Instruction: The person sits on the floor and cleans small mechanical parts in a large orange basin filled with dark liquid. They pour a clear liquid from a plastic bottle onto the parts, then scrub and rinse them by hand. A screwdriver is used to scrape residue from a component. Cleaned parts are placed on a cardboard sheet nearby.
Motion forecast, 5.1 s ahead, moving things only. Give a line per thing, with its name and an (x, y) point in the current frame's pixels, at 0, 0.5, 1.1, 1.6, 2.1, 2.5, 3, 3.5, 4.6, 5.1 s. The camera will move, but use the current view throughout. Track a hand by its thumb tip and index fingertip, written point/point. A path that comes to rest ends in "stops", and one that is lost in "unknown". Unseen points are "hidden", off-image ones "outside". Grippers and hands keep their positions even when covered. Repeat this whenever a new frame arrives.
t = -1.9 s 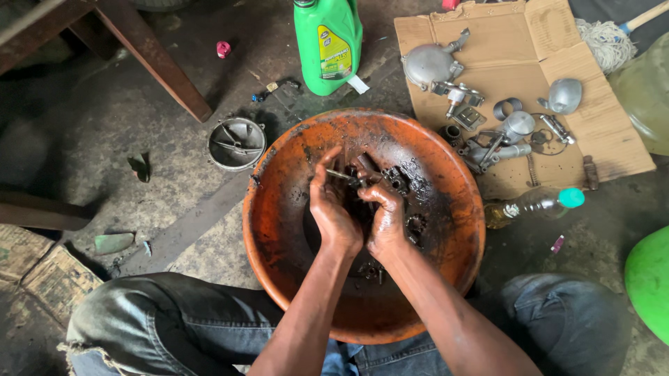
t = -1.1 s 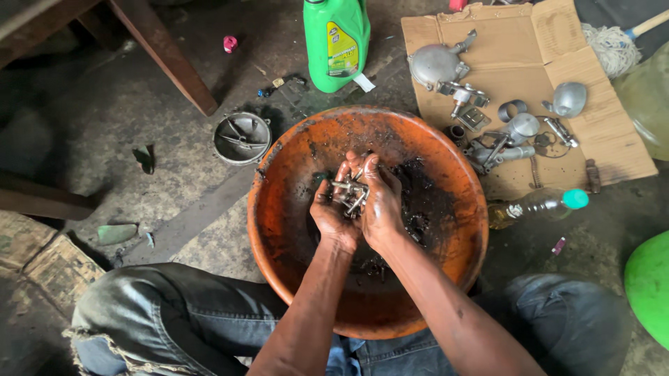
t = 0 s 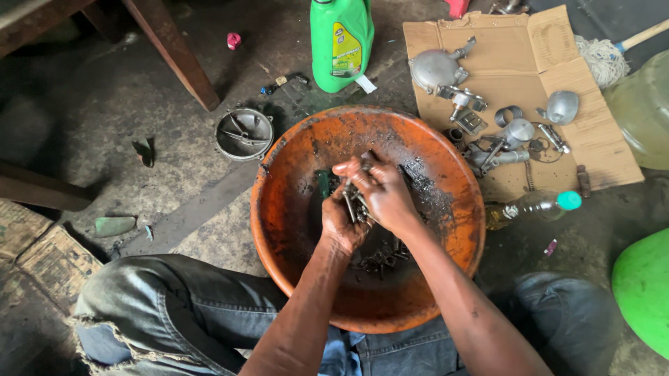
handful of metal bolts: (354, 203) (340, 190) (338, 198) (331, 196) (336, 201) (324, 188) (325, 188) (315, 195) (320, 193) (321, 194)
left hand: (342, 181)/(359, 177) (319, 166)/(340, 161) (323, 171)/(344, 181) (324, 169)/(345, 193) (337, 176)/(344, 190) (348, 196)/(340, 186) (349, 196)/(337, 189) (332, 200)/(326, 195) (343, 194)/(334, 195) (343, 195)/(337, 193)
right hand: (355, 164)/(340, 172) (357, 214)/(372, 204) (350, 205)/(356, 208) (365, 199)/(364, 195) (351, 204)/(353, 194) (362, 203)/(362, 194) (369, 211)/(365, 210) (349, 216)/(346, 212) (365, 204)/(362, 199) (357, 208)/(355, 200)

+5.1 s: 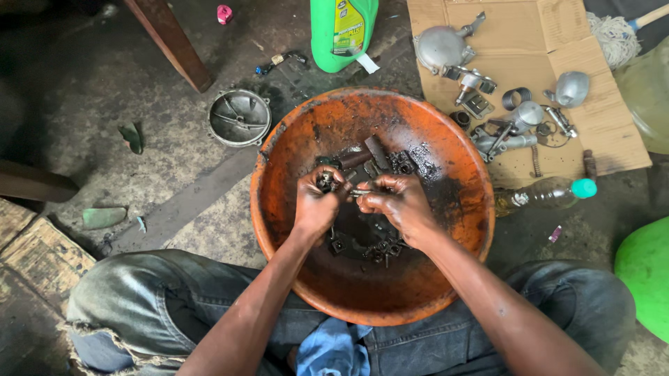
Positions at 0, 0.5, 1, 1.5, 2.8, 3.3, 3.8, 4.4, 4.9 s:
handful of metal bolts: (327, 184) (334, 203) (334, 200) (334, 193) (333, 191) (334, 192) (332, 195) (335, 200) (335, 205)
left hand: (350, 185)/(344, 183) (339, 180)/(352, 178) (325, 170)/(343, 180) (359, 187)/(359, 187) (353, 194)/(354, 196) (353, 198)/(352, 201) (354, 200)/(353, 201) (359, 201)/(359, 212) (357, 208)/(354, 221)
right hand: (366, 200)/(363, 191) (379, 196)/(375, 184) (384, 174)/(375, 172) (369, 187)/(364, 181) (386, 189)/(379, 191) (413, 164)/(403, 165) (397, 191)/(385, 195) (400, 200)/(379, 189) (405, 200)/(384, 187)

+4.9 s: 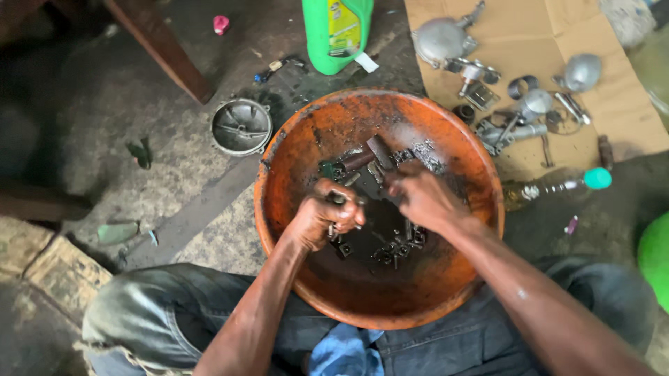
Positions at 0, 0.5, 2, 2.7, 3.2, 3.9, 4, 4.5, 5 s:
handful of metal bolts: (336, 206) (340, 208) (335, 209) (337, 208) (323, 194) (326, 200) (329, 202) stops
green-handled screwdriver: (333, 173) (333, 173) (333, 173) (333, 173) (333, 173) (395, 161) (399, 156) (403, 153) (404, 153)
left hand: (357, 209)/(356, 221) (363, 213)/(358, 225) (359, 218)/(351, 224) (359, 217)/(351, 223) (344, 192)/(346, 195) (347, 198)/(351, 200) (353, 203)/(357, 206) (356, 205)/(355, 203) (360, 207)/(358, 202)
right hand: (409, 198)/(387, 186) (395, 204)/(375, 197) (389, 212)/(373, 206) (390, 210)/(373, 206) (400, 215)/(391, 201) (385, 195)/(379, 187) (381, 189)/(379, 179) (380, 176)/(383, 169) (378, 175)/(383, 172)

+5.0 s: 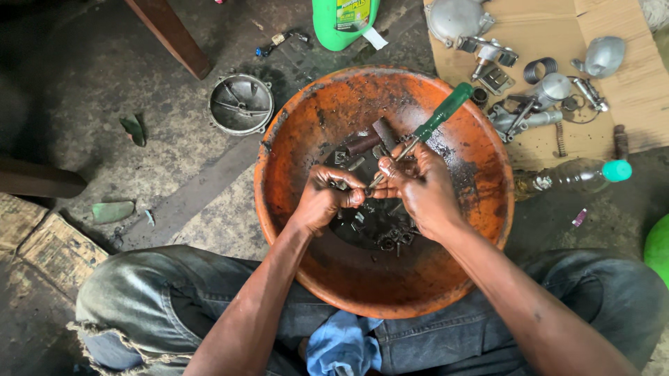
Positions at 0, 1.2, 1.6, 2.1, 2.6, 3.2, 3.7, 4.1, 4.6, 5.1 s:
handful of metal bolts: (339, 187) (348, 201) (347, 196) (350, 196) (351, 196) (352, 201) (352, 203) (354, 204) (351, 199) (348, 199)
green-handled screwdriver: (417, 137) (408, 148) (412, 151) (423, 150) (431, 147) (419, 147) (413, 149) (411, 152) (407, 153) (418, 148)
left hand: (367, 194)/(365, 189) (369, 215)/(371, 211) (369, 207)/(368, 207) (371, 209)/(370, 206) (374, 207)/(371, 207) (372, 211)/(372, 212) (373, 214)/(371, 216) (375, 214)/(371, 216) (374, 209)/(367, 212) (371, 205)/(364, 210)
right hand: (387, 161)/(393, 158) (394, 192)/(389, 177) (388, 193)/(388, 180) (398, 187)/(395, 168) (394, 178)/(400, 171) (396, 197)/(394, 181) (389, 198)/(394, 186) (389, 198)/(393, 187) (385, 201)/(390, 187) (386, 186)/(392, 175)

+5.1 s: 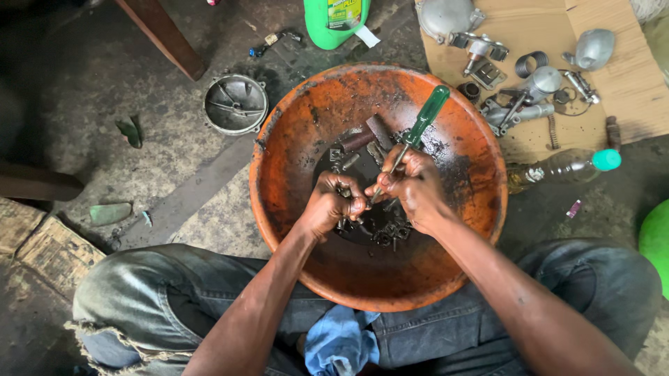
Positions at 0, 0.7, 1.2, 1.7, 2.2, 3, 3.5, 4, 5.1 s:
handful of metal bolts: (344, 195) (344, 198) (344, 196) (344, 194) (343, 193) (342, 193) (343, 189) (336, 192) (313, 192)
green-handled screwdriver: (410, 142) (404, 150) (410, 145) (409, 147) (413, 149) (416, 146) (406, 149) (354, 183) (352, 215)
left hand: (367, 201)/(360, 206) (365, 198)/(358, 206) (366, 199)/(362, 204) (364, 197)/(362, 202) (365, 199)/(360, 204) (366, 204)/(361, 203) (365, 200)/(361, 200) (351, 178)/(354, 180) (320, 164)/(322, 162)
right hand: (382, 182)/(387, 170) (382, 194)/(383, 183) (379, 179)/(384, 172) (384, 190)/(386, 178) (381, 187)/(386, 174) (385, 179)/(392, 167) (381, 187)/(386, 174) (368, 226)/(374, 216) (388, 182)/(370, 177)

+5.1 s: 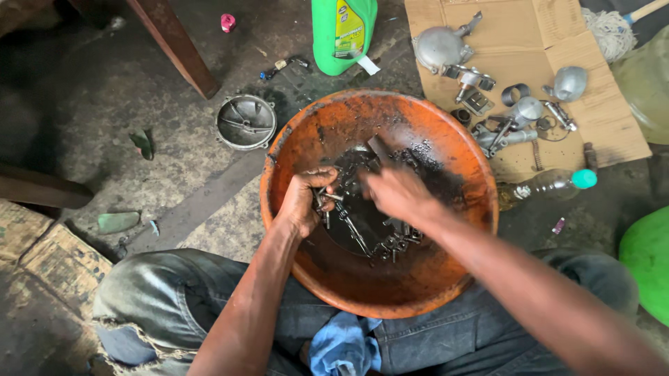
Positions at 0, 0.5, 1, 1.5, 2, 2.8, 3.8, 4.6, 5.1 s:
handful of metal bolts: (323, 200) (337, 200) (343, 200) (345, 202) (344, 202) (346, 202) (349, 202) (352, 205) (359, 202)
left hand: (330, 174)/(332, 172) (347, 184)/(347, 186) (351, 182)/(346, 187) (356, 187)/(349, 192) (358, 187)/(352, 191) (359, 195)/(355, 192) (361, 194)/(356, 194) (351, 180)/(356, 184) (361, 183)/(368, 179)
right hand: (391, 193)/(373, 188) (390, 206)/(376, 195) (397, 187)/(378, 182) (391, 188)/(373, 178) (392, 192)/(376, 181) (394, 197)/(380, 185) (392, 194)/(377, 186) (396, 188)/(385, 175) (395, 180)/(385, 169)

